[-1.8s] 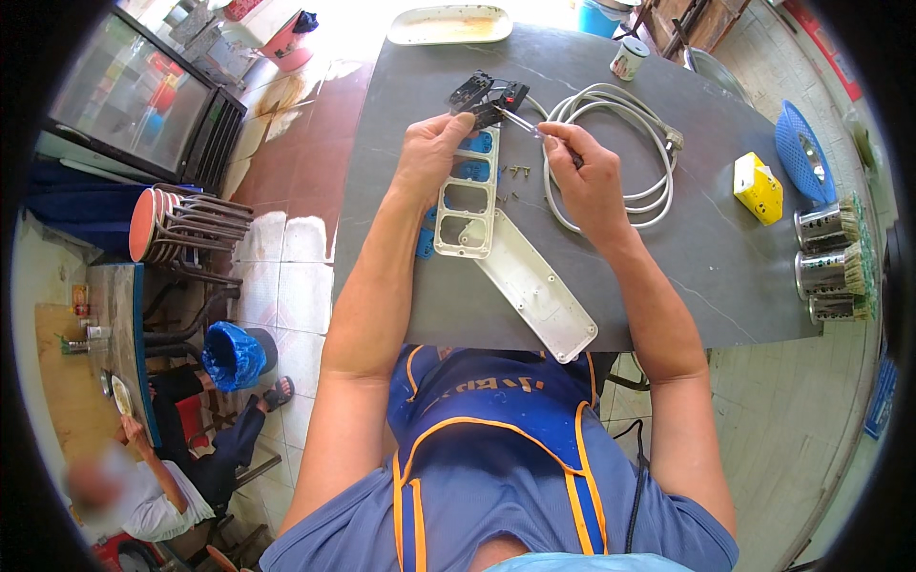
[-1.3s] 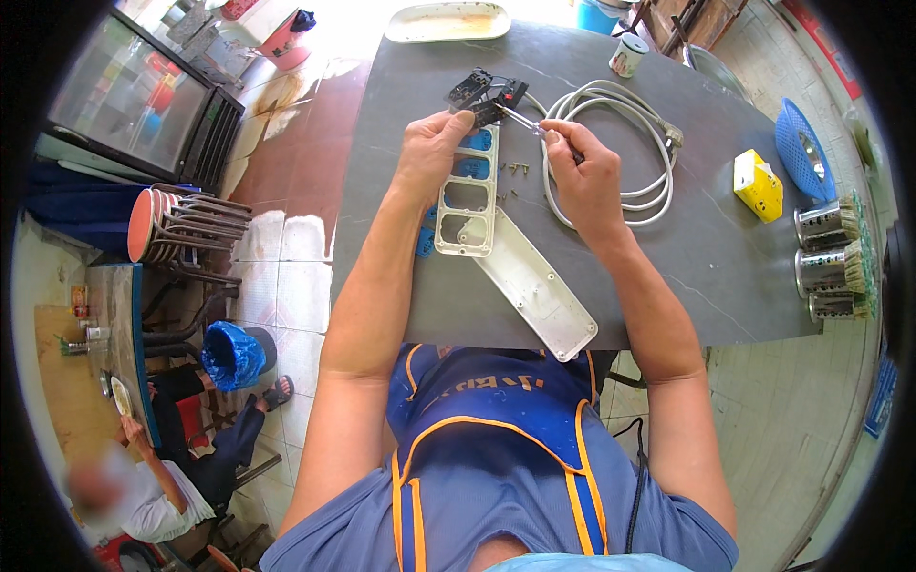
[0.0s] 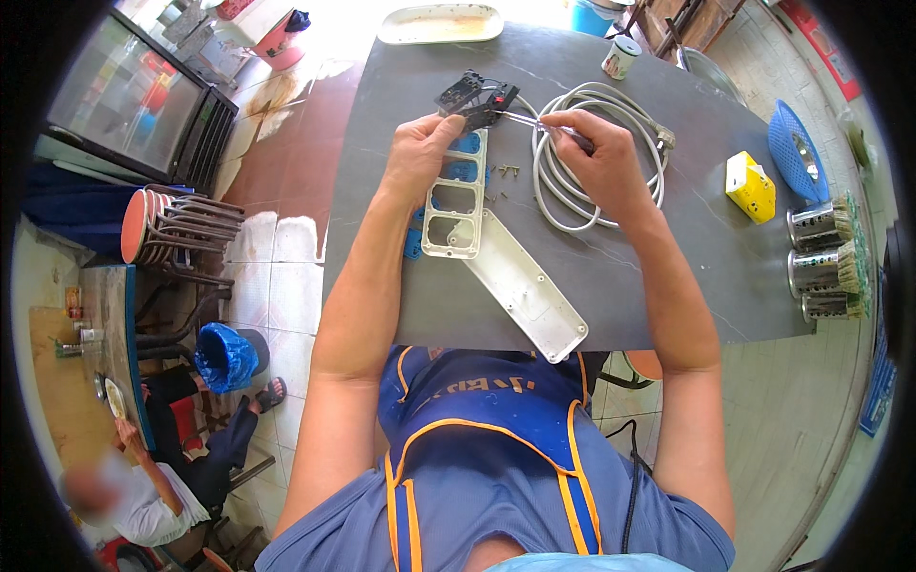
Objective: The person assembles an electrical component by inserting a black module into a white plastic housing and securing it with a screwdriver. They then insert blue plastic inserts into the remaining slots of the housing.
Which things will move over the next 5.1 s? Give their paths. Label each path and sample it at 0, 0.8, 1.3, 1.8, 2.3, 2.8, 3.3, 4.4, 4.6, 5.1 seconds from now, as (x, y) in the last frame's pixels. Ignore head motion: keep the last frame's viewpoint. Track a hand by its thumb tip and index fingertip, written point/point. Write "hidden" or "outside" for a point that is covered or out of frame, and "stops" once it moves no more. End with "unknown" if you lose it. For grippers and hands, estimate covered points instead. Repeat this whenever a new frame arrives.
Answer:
screwdriver: (550, 129) (553, 109) (548, 118) (550, 113) (551, 112) (559, 124) (569, 126) (514, 85) (509, 87) (555, 142)
right hand: (560, 134)/(546, 122) (567, 103)/(553, 105) (559, 121)/(542, 112) (563, 114)/(546, 106) (566, 109)/(550, 109) (575, 129)/(562, 121) (586, 138)/(571, 123) (495, 131)/(490, 100) (491, 136)/(488, 105) (552, 161)/(549, 131)

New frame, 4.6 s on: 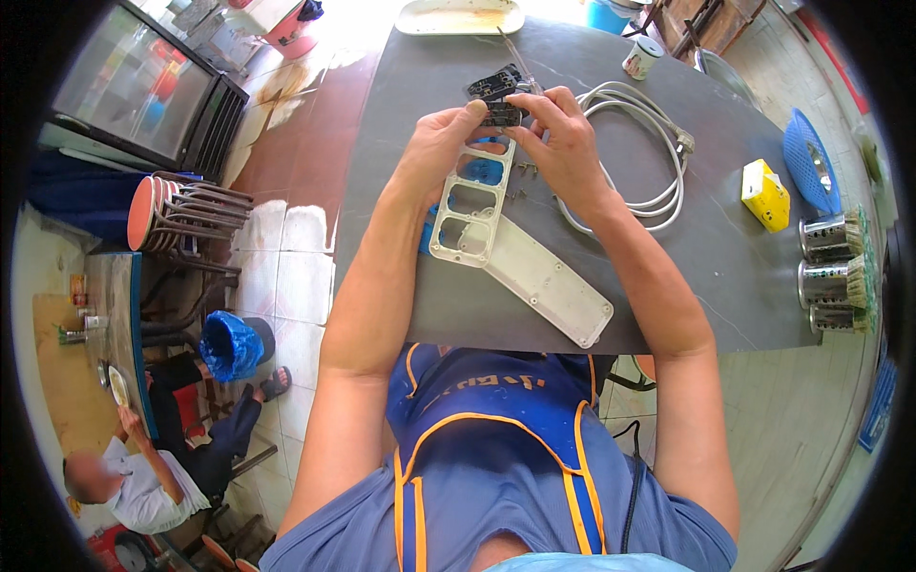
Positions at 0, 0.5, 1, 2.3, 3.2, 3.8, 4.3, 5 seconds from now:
screwdriver: (532, 83) (579, 142) (566, 156) (557, 160) stops
right hand: (513, 132)/(511, 100) (576, 161)/(574, 130) (574, 169)/(567, 149) (561, 169)/(558, 154) stops

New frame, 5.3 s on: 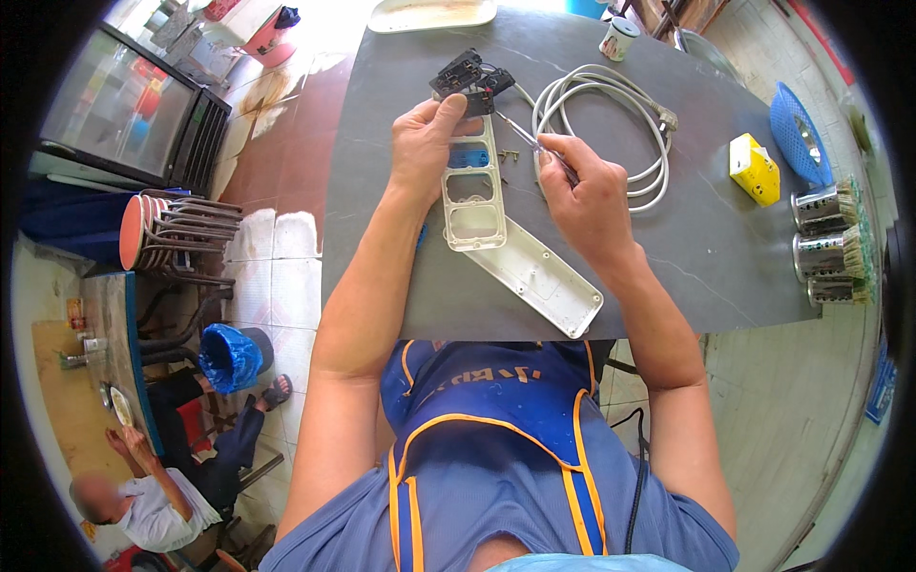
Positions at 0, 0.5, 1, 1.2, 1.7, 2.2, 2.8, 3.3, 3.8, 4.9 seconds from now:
screwdriver: (541, 149) (533, 148) (552, 98) (525, 80) (521, 76) (517, 75) (515, 79) (516, 87) (512, 80) (542, 150)
right hand: (548, 155)/(543, 141) (535, 157)/(535, 145) (551, 109)/(548, 94) (514, 96)/(519, 95) (490, 94)/(500, 102) (491, 96)/(501, 102) (489, 95)/(500, 101) (489, 101)/(499, 109) (486, 99)/(499, 108) (553, 169)/(545, 138)

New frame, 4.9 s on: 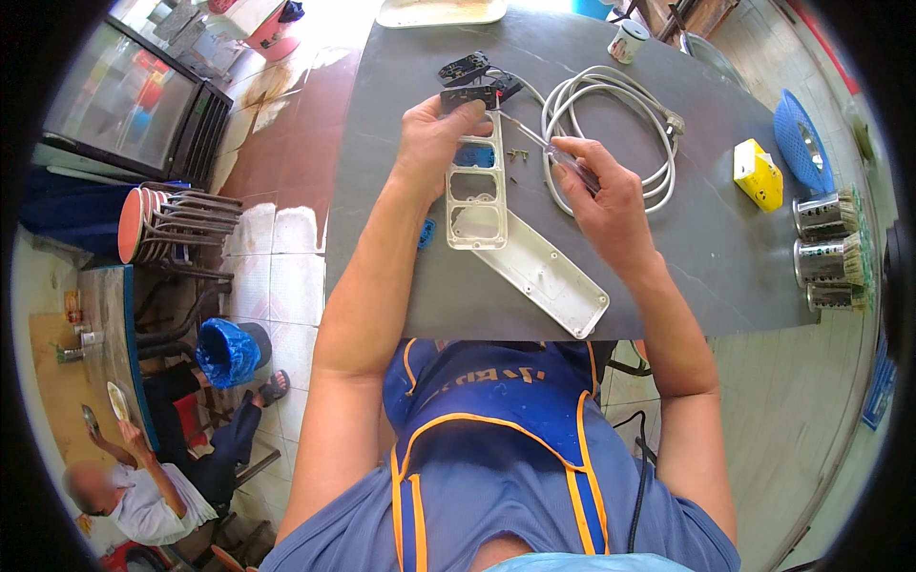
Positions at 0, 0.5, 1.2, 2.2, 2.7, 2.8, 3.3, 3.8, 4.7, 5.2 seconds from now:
white plastic housing frame: (475, 176) (475, 174) (473, 178) (477, 179) (479, 173) (483, 174) (491, 174) stops
screwdriver: (552, 150) (542, 142) (551, 124) (555, 113) (556, 119) (553, 123) (543, 129) stops
right hand: (563, 169)/(555, 138) (545, 157)/(542, 134) (555, 132)/(549, 118) (565, 118)/(553, 107) (565, 125)/(558, 114) (561, 128)/(556, 120) (544, 134)/(548, 132) (540, 132)/(551, 128) (538, 131)/(548, 126) (545, 125)/(560, 133)

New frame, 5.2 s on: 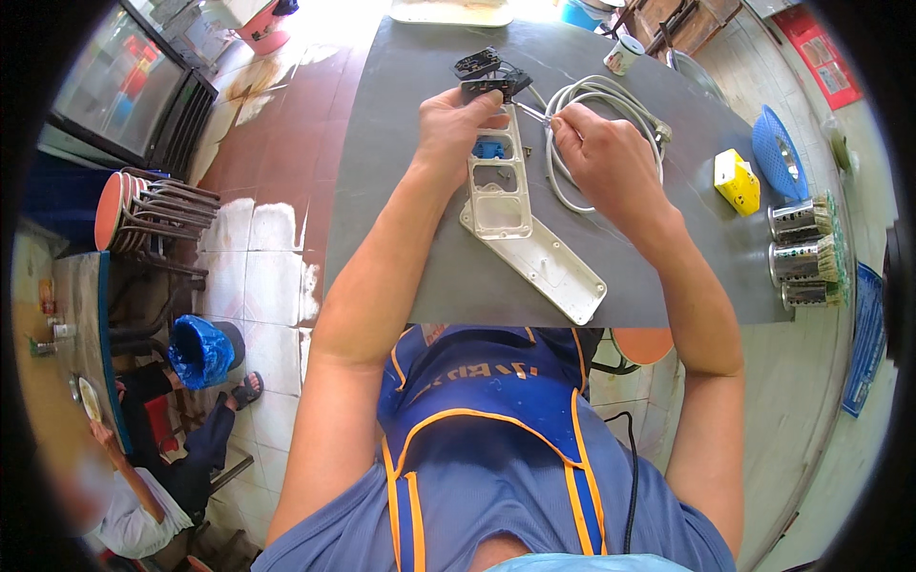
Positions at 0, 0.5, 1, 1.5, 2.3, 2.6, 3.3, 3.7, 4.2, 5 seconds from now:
screwdriver: (554, 123) (550, 114) (560, 113) (561, 112) (566, 115) (562, 116) (577, 126) (572, 125) (563, 124) (548, 126)
left hand: (499, 96)/(500, 94) (492, 95)/(493, 96) (491, 95)/(493, 96) (489, 96)/(493, 95) (490, 98)/(495, 96) (488, 97)/(494, 97) (487, 97)/(491, 97) (454, 78)/(486, 93) (458, 78)/(489, 94) (472, 80)/(497, 96)
right hand: (557, 122)/(567, 132) (547, 110)/(562, 121) (562, 105)/(567, 116) (568, 105)/(565, 114) (573, 109)/(567, 114) (569, 111)/(569, 117) (587, 124)/(579, 124) (583, 127)/(574, 127) (572, 122)/(566, 123) (553, 127)/(552, 128)

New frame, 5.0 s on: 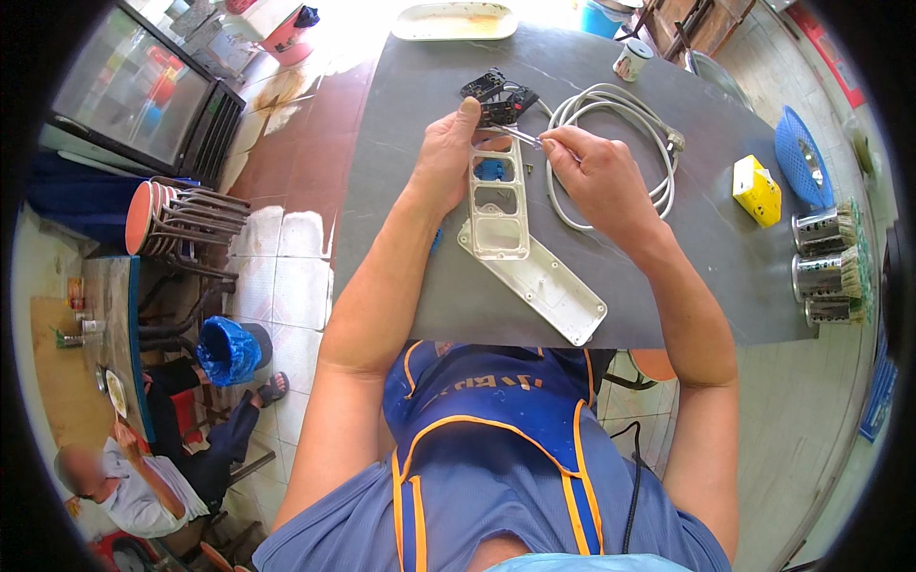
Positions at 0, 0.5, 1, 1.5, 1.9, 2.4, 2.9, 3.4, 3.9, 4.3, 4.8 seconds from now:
screwdriver: (545, 143) (545, 142) (545, 144) (546, 146) (546, 158) (539, 154) (539, 161) (551, 143) stops
right hand: (550, 144)/(551, 144) (555, 143)/(550, 140) (557, 147)/(552, 141) (556, 147)/(551, 143) (555, 160)/(549, 160) (545, 157)/(544, 158) (540, 165)/(544, 166) (558, 151)/(555, 136) (552, 148)/(548, 139) (550, 146)/(548, 145) (553, 146)/(551, 132)

